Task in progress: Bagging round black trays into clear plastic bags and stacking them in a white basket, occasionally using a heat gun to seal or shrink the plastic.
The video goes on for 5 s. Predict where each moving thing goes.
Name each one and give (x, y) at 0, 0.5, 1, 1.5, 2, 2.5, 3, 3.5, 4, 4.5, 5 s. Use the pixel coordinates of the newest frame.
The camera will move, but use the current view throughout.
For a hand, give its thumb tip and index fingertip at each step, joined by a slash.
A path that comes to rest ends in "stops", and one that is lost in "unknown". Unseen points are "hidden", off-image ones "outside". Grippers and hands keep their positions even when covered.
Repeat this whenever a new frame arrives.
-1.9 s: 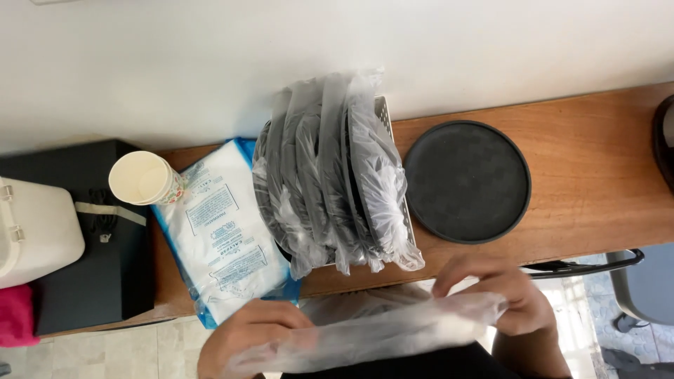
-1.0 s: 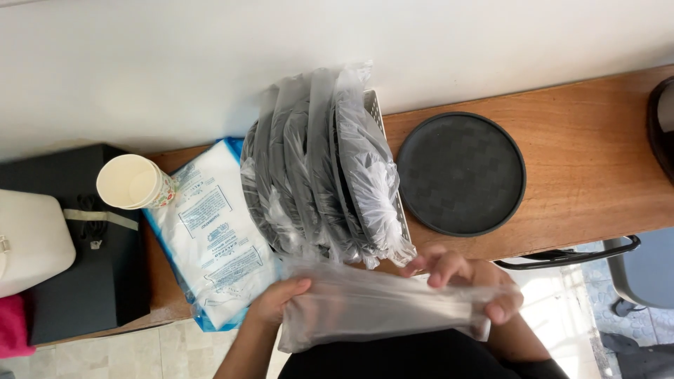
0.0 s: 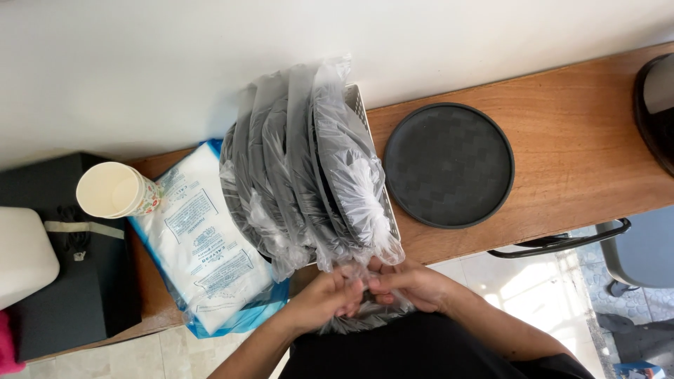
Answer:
round black tray in clear plastic bag: (360, 307) (370, 303) (356, 312) (360, 313) (356, 310) (360, 307) (372, 307) (465, 287) (530, 134) (359, 165) (370, 167)
left hand: (360, 283)/(361, 290) (368, 311)/(377, 287) (356, 300)/(358, 293) (362, 312)/(345, 315) (347, 292)/(344, 289) (326, 316)/(311, 320) (338, 322)/(352, 314) (484, 345)/(516, 344) (256, 237)/(184, 231) (264, 235)/(246, 222) (260, 304)/(259, 298)
right hand: (370, 285)/(362, 277) (362, 268)/(343, 269) (376, 292)/(369, 312) (357, 290)/(356, 281) (361, 308)/(353, 306) (397, 301)/(384, 310) (402, 356)/(372, 302) (577, 343)/(563, 305) (583, 244)/(618, 226) (344, 239)/(368, 187) (382, 313)/(387, 265)

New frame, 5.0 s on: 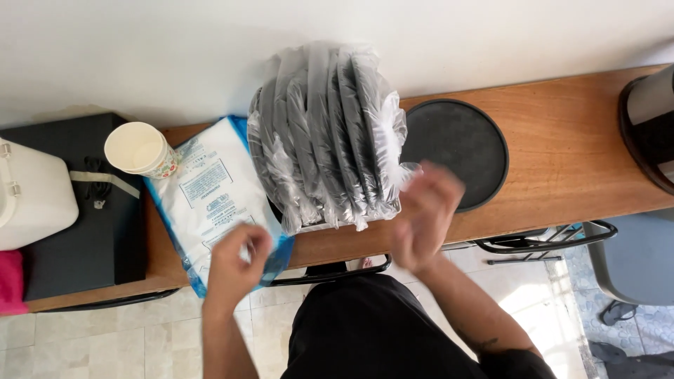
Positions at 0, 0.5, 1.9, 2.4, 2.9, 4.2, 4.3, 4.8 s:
clear plastic bag: hidden hidden hidden (285, 277) (385, 278) (490, 280) (495, 276) (486, 284)
left hand: (271, 239)/(270, 234) (242, 257)/(240, 237) (236, 249)/(234, 245) (231, 265)/(237, 251) (286, 293)/(284, 283) (468, 279)/(462, 281) (467, 285)/(459, 280) (445, 264)/(456, 263)
right hand: (387, 222)/(393, 183) (254, 251)/(243, 241) (232, 269)/(242, 271) (311, 295)/(312, 252) (510, 232)/(501, 219) (519, 265)/(539, 271) (528, 251)/(549, 261) (528, 283)/(521, 265)

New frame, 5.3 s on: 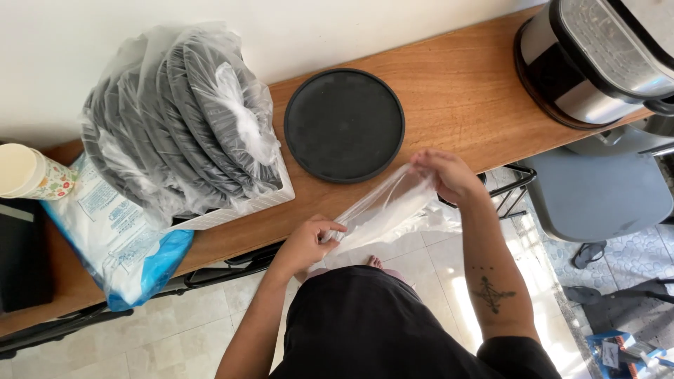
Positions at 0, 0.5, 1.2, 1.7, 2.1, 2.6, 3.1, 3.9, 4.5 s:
clear plastic bag: (390, 211) (381, 218) (377, 224) (367, 221) (364, 211) (295, 234) (298, 245) (296, 249) (288, 195)
round black tray: (344, 124) (347, 126) (378, 147) (379, 204) (376, 207) (327, 226) (336, 236) (314, 255) (289, 236)
left hand: (336, 244)/(345, 230) (325, 228)/(333, 212) (326, 216)/(332, 210) (312, 201)/(326, 193) (319, 243)/(314, 218) (288, 245)/(298, 229) (292, 241)/(300, 233) (292, 244)/(276, 271) (196, 279)/(206, 218)
right hand: (418, 158)/(414, 159) (392, 146)/(403, 157) (438, 169)/(435, 168) (443, 193)/(433, 190) (440, 188)/(425, 189) (379, 188)/(364, 202) (342, 218)/(331, 220) (322, 215)/(330, 231) (359, 209)/(352, 199)

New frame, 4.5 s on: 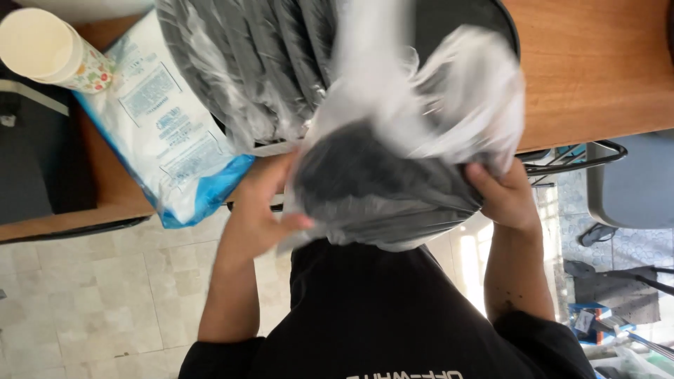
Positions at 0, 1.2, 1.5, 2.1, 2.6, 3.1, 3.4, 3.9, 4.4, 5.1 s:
clear plastic bag: (405, 137) (290, 259) (296, 228) (287, 179) (276, 201) (280, 194) (303, 209) (298, 215) (299, 214) (290, 204)
round black tray: (384, 184) (296, 255) (300, 235) (269, 192) (267, 186) (263, 197) (292, 230) (297, 228) (298, 228) (296, 201)
left hand: (310, 225)/(308, 151) (259, 237)/(269, 212) (262, 257)/(290, 234) (201, 205)/(220, 199) (219, 221)/(178, 212) (206, 236)/(205, 236) (264, 182)/(287, 194) (250, 173)/(293, 189) (291, 160)/(283, 192) (250, 233)/(281, 193)
right hand: (471, 166)/(463, 153) (349, 251)/(347, 235) (340, 248)/(332, 222) (428, 174)/(414, 149) (413, 208)/(418, 204) (342, 175)/(358, 191) (360, 203)/(350, 223) (321, 158)/(311, 176) (311, 161)/(303, 182) (343, 227)/(324, 148)

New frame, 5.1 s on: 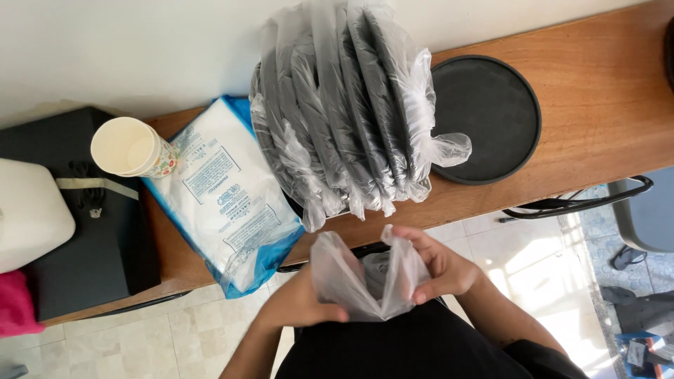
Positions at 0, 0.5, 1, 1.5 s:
round black tray: (374, 279) (365, 289) stops
left hand: (343, 317)/(355, 270) (307, 252)/(323, 280) (327, 264)/(346, 267) (317, 250)/(350, 240)
right hand: (420, 300)/(394, 227) (412, 306)/(427, 306) (416, 266)/(378, 258) (388, 226)/(404, 251)

